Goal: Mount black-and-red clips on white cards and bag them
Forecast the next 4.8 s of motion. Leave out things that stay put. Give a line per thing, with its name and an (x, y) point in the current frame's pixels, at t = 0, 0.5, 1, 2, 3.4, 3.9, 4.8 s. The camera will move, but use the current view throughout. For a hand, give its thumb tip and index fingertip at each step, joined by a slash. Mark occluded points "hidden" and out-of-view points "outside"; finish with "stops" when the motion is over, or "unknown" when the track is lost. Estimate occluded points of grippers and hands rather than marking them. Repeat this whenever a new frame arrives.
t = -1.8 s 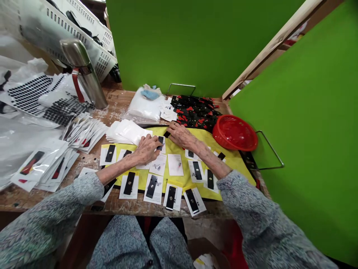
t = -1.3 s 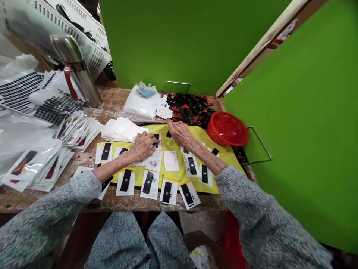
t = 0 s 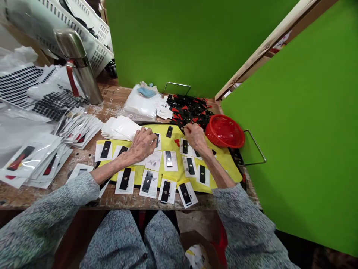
black strip with round hole: (169, 132) (169, 132) (171, 131) (139, 154) stops
red plastic clip: (177, 142) (177, 142) (173, 141) (163, 138) (168, 158) stops
left hand: (154, 141)/(156, 142) (149, 158)/(151, 158) (147, 197)/(152, 198) (125, 196)/(129, 195) (127, 195)/(131, 194) (126, 195)/(130, 195) (138, 189)/(135, 183)
right hand: (186, 129)/(183, 133) (154, 161)/(157, 161) (168, 132)/(172, 128) (161, 142)/(161, 142) (225, 131)/(221, 131) (215, 128)/(216, 125) (238, 123)/(248, 127)

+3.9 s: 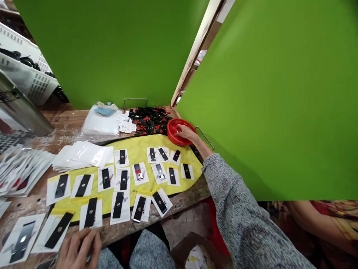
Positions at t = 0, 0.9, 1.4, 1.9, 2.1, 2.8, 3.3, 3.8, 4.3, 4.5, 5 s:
bunch of red plastic clips: hidden (184, 129) (112, 193) (94, 206) (87, 207) (63, 223) (51, 225) (48, 229) (41, 235) (35, 240) (28, 245)
left hand: (94, 232)/(97, 229) (97, 221)/(95, 214) (116, 182)/(122, 183) (95, 196)/(101, 196) (91, 195)/(96, 197) (68, 206)/(77, 208) (57, 208)/(68, 209) (56, 209)/(63, 215) (49, 214)/(58, 222) (43, 215)/(57, 221) (39, 222)/(50, 227)
right hand: (174, 131)/(175, 129) (184, 125)/(191, 127) (111, 194)/(116, 195) (106, 193)/(104, 192) (98, 199)/(100, 201) (101, 177)/(98, 176) (83, 181)/(86, 187) (67, 189)/(66, 194) (49, 198)/(52, 196) (59, 184)/(60, 185) (32, 220)/(37, 224)

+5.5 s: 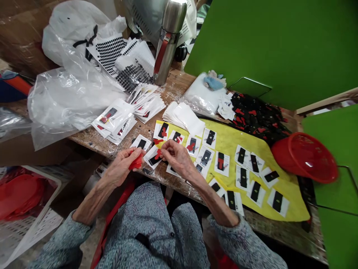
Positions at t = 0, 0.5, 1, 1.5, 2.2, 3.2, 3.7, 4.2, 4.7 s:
bunch of red plastic clips: (136, 159) (134, 157) (124, 156) (133, 161) (166, 165) (185, 169) (196, 170) (198, 166) (201, 169)
red plastic clip: (158, 141) (156, 141) (148, 142) (138, 146) stops
red plastic clip: hidden hidden hidden hidden hidden hidden (209, 156) (214, 140) (214, 140)
left hand: (146, 149)/(145, 156) (143, 149)/(142, 153) (135, 146)/(132, 152) (147, 153)/(140, 159) (177, 160)/(173, 159) (201, 164)/(189, 160) (213, 165)/(199, 162) (213, 164)/(200, 157) (216, 166)/(202, 159)
right hand: (162, 149)/(163, 152) (164, 145)/(158, 143) (153, 144)/(149, 147) (141, 149)/(143, 155) (184, 161)/(180, 163) (204, 172)/(200, 174) (213, 153)/(212, 160) (214, 149)/(209, 153) (232, 158)/(231, 163)

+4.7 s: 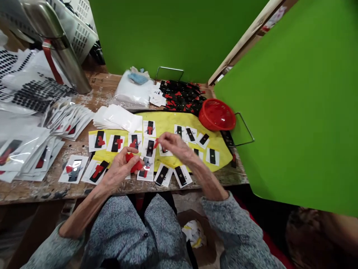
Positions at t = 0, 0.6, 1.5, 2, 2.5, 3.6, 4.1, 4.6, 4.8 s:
bunch of red plastic clips: (134, 162) (140, 160) (146, 163) (143, 166) (140, 166) (144, 163) (145, 159) (152, 160) (150, 159)
red plastic clip: (157, 143) (180, 133) stops
red plastic clip: hidden hidden hidden (153, 161) (173, 174) (165, 174) stops
left hand: (142, 155)/(137, 152) (149, 155)/(142, 151) (152, 159)/(147, 153) (153, 160)/(146, 155) (147, 159)/(143, 155) (152, 159)/(147, 151) (155, 158)/(150, 150) (150, 153)/(147, 146) (149, 154)/(144, 149)
right hand: (158, 140)/(161, 145) (153, 152)/(152, 155) (186, 148)/(185, 149) (158, 155)/(160, 161) (174, 168)/(178, 174) (182, 171)/(186, 180) (153, 162)/(154, 168) (158, 160)/(158, 166) (159, 160)/(159, 165)

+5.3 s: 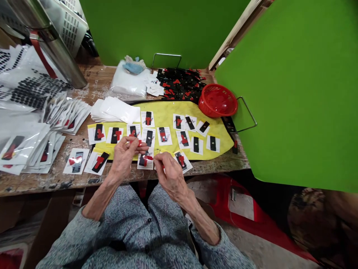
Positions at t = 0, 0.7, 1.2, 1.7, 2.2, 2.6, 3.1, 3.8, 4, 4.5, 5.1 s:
bunch of red plastic clips: (140, 143) (155, 152) hidden hidden hidden hidden hidden hidden hidden hidden hidden
left hand: (141, 139)/(136, 142) (160, 146)/(154, 149) (169, 114)/(166, 117) (167, 104)/(164, 105) (167, 99)/(161, 102) (166, 100)/(161, 103) (165, 102)/(161, 103) (164, 104)/(161, 103) stops
right hand: (157, 158)/(154, 162) (195, 143)/(192, 138) (188, 127)/(185, 131) (192, 123)/(191, 126) (209, 105)/(210, 103) (210, 104)/(208, 106) (221, 104)/(222, 109) unknown

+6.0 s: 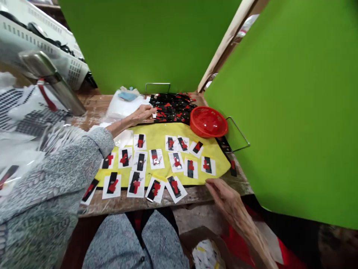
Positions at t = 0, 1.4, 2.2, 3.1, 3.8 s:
small clear plastic bag: hidden hidden (102, 132) (102, 133) (62, 211)
left hand: (156, 109)/(154, 116) (88, 197)/(79, 190) (75, 202)/(73, 196) (71, 205)/(70, 198) (59, 205)/(73, 195)
right hand: (208, 185)/(204, 185) (128, 242)/(122, 240) (110, 141)/(111, 133) (116, 139)/(113, 141) (68, 217)/(59, 208)

